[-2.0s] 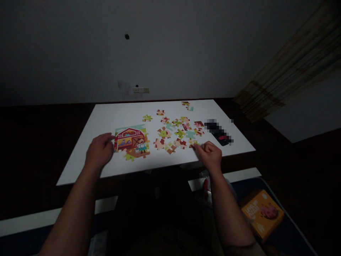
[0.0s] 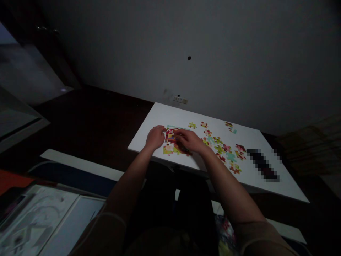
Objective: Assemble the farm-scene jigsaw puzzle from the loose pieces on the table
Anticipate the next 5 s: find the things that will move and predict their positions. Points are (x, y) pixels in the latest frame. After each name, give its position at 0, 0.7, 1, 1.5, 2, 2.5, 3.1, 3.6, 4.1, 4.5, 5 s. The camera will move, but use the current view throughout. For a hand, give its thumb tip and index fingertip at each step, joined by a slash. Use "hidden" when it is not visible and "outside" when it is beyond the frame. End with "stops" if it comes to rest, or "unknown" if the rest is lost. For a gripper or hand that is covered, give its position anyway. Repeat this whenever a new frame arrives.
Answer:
left hand: (162, 134)/(167, 131) (170, 153)/(170, 145) (171, 151)/(173, 143) (171, 152)/(175, 146) (168, 140)/(172, 134) (181, 140)/(181, 132) (180, 137)/(179, 131) (178, 137)/(177, 130) (178, 138)/(178, 132) (179, 138)/(178, 131) (175, 137)/(177, 132)

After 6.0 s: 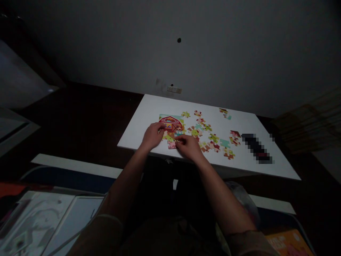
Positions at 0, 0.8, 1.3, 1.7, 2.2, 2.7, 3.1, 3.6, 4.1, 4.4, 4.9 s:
brown and pink corner puzzle piece: (235, 134) (235, 134) (235, 134) (235, 134) (235, 134) (235, 134) (235, 130) (217, 127) (183, 137) (162, 143) (160, 144)
left hand: (162, 130)/(166, 126) (166, 133)/(169, 129) (160, 131)/(168, 127) (165, 130)/(168, 127) (168, 132)/(169, 128) (169, 131)/(170, 128) (167, 131)/(169, 128) (165, 131)/(169, 128) (158, 127)/(162, 125) (156, 126)/(160, 124) (163, 150)/(167, 143)
right hand: (177, 143)/(175, 139) (174, 152)/(170, 146) (174, 152)/(170, 145) (172, 152)/(172, 144) (193, 143)/(191, 139) (247, 149)/(246, 145) (233, 128)/(237, 131) (217, 130)/(220, 122) unknown

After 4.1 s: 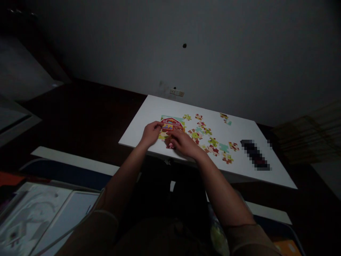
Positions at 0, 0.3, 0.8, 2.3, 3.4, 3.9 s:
brown and pink corner puzzle piece: (184, 138) (162, 143) (160, 144) hidden hidden hidden
left hand: (160, 127)/(164, 125) (158, 126)/(162, 124) (164, 150)/(168, 143) (176, 150)/(174, 142) (181, 137)/(178, 126) (179, 135)/(178, 127)

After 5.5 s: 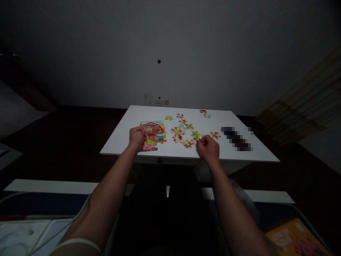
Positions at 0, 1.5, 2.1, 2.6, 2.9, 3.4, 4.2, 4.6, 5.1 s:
left hand: (144, 135)/(145, 134) (149, 115)/(149, 113) (150, 116)/(149, 113) (154, 112)/(151, 111) (155, 114)/(151, 115) (157, 119)/(155, 119) stops
right hand: (201, 142)/(202, 144) (207, 140)/(214, 151) (212, 140)/(218, 152) (216, 143)/(220, 156) (224, 145)/(225, 156) (223, 130)/(222, 140) (209, 134)/(211, 141) stops

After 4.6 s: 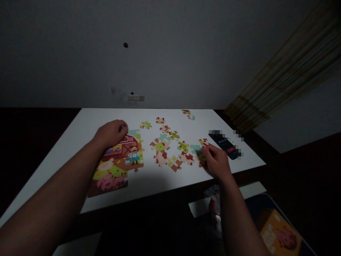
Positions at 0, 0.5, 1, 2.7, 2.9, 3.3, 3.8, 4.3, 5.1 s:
brown puzzle piece with green stripe: (186, 112) (186, 112) (186, 112) (185, 111) (183, 115) (179, 123) (179, 123) (171, 128) (131, 180)
light blue puzzle piece: (191, 117) (191, 117) (191, 117) (186, 123) (188, 126) (193, 134) stops
right hand: (204, 148)/(206, 158) (205, 147)/(207, 157) (205, 147)/(207, 157) (187, 114)/(184, 114) unknown

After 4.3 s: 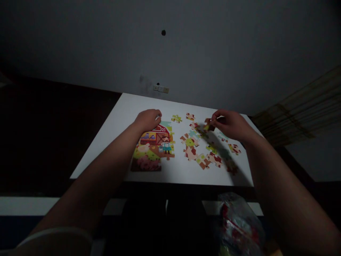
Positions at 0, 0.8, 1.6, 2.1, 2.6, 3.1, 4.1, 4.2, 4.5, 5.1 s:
brown puzzle piece with green stripe: (208, 125) (166, 165) (164, 164) (161, 166) (164, 164) stops
right hand: (202, 122)/(204, 122) (170, 162)/(171, 155) (163, 167)/(166, 162) (154, 189)/(156, 167) (167, 193)/(166, 170) (197, 200)/(191, 182) (198, 191)/(191, 179) stops

